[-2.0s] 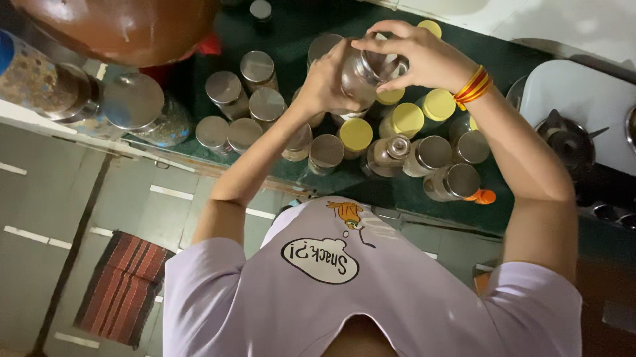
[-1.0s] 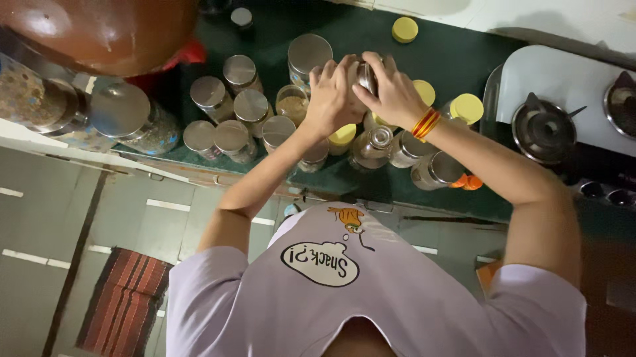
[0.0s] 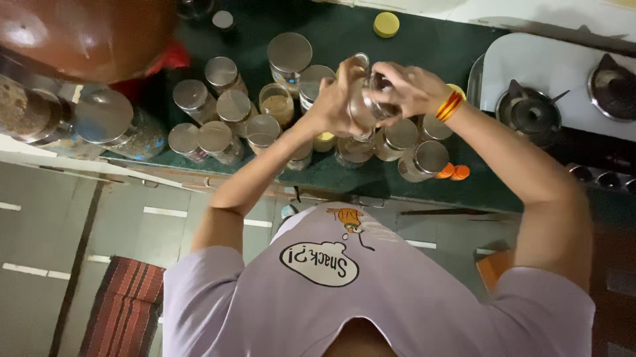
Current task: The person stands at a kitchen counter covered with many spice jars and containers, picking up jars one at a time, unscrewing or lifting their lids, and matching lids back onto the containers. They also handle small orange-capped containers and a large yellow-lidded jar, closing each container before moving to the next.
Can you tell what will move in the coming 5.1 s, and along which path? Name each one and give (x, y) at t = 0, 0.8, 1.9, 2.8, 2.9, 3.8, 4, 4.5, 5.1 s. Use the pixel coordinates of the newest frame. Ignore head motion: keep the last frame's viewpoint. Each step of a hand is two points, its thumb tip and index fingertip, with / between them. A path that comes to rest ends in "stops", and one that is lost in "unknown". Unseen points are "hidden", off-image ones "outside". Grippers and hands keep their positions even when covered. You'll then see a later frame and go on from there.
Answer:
clear glass jar: (364, 100) (360, 94) (360, 107) (391, 109) (393, 114) (391, 146) (391, 144) (389, 134) (395, 130)
round steel lid: (382, 93) (370, 92) (375, 103) (411, 107) (412, 112) (404, 135) (402, 133) (401, 123) (404, 120)
left hand: (361, 132)/(353, 59) (354, 122)/(360, 59) (358, 136)/(363, 65) (395, 133)/(394, 77) (393, 144)/(399, 82) (391, 154)/(380, 126) (388, 151)/(378, 125) (387, 149)/(376, 113) (378, 68)/(375, 47)
right hand: (377, 121)/(364, 92) (364, 111)/(364, 79) (366, 131)/(362, 95) (389, 117)/(401, 85) (389, 129)/(395, 96) (386, 154)/(386, 127) (386, 153)/(384, 125) (389, 142)/(392, 115) (384, 45)/(395, 28)

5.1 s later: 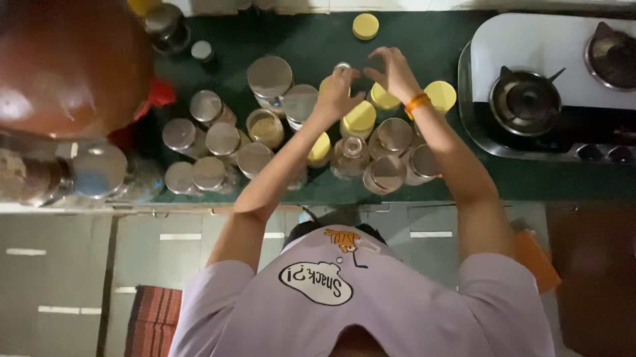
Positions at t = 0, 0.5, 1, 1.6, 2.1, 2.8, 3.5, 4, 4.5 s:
yellow plastic lid: (366, 26) (373, 7) (372, 20) (358, 3) (291, 93) (273, 103) (267, 140) (281, 146) (281, 149)
clear jar of tan powder: (265, 128) (265, 128) (265, 128) (265, 128) (265, 128) (265, 128) (279, 127) (281, 132) (282, 140)
left hand: (362, 96)/(356, 75) (355, 66)/(349, 51) (352, 77)/(344, 58) (317, 91)/(306, 70) (261, 107)/(254, 91) (264, 125)/(254, 106) (296, 143)/(268, 94) (293, 156)/(269, 109) (297, 157)/(271, 113)
right hand: (365, 70)/(373, 52) (357, 35)/(372, 1) (366, 34)/(364, 10) (344, 30)/outside (304, 99)/(273, 77) (291, 98)/(279, 80) (300, 141)/(272, 111) (289, 147)/(294, 94) (294, 154)/(291, 95)

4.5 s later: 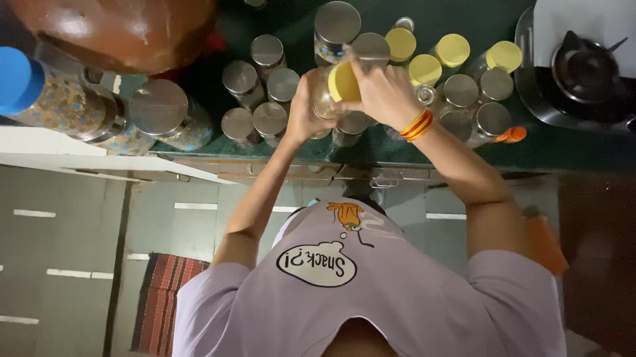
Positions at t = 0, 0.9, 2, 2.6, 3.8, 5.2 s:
yellow plastic lid: (344, 82) (337, 84) (343, 106) (348, 120) (387, 123) (520, 150)
clear jar of tan powder: (327, 97) (330, 103) (336, 122) (344, 138) (390, 142) (516, 170)
left hand: (339, 119)/(319, 68) (341, 125)/(323, 76) (349, 145)/(337, 93) (359, 157)/(339, 111) (399, 157)/(370, 115) (496, 187)/(503, 136)
right hand: (339, 112)/(344, 47) (326, 113)/(345, 50) (333, 132)/(338, 75) (337, 141)/(346, 101) (383, 145)/(404, 102) (502, 185)/(539, 157)

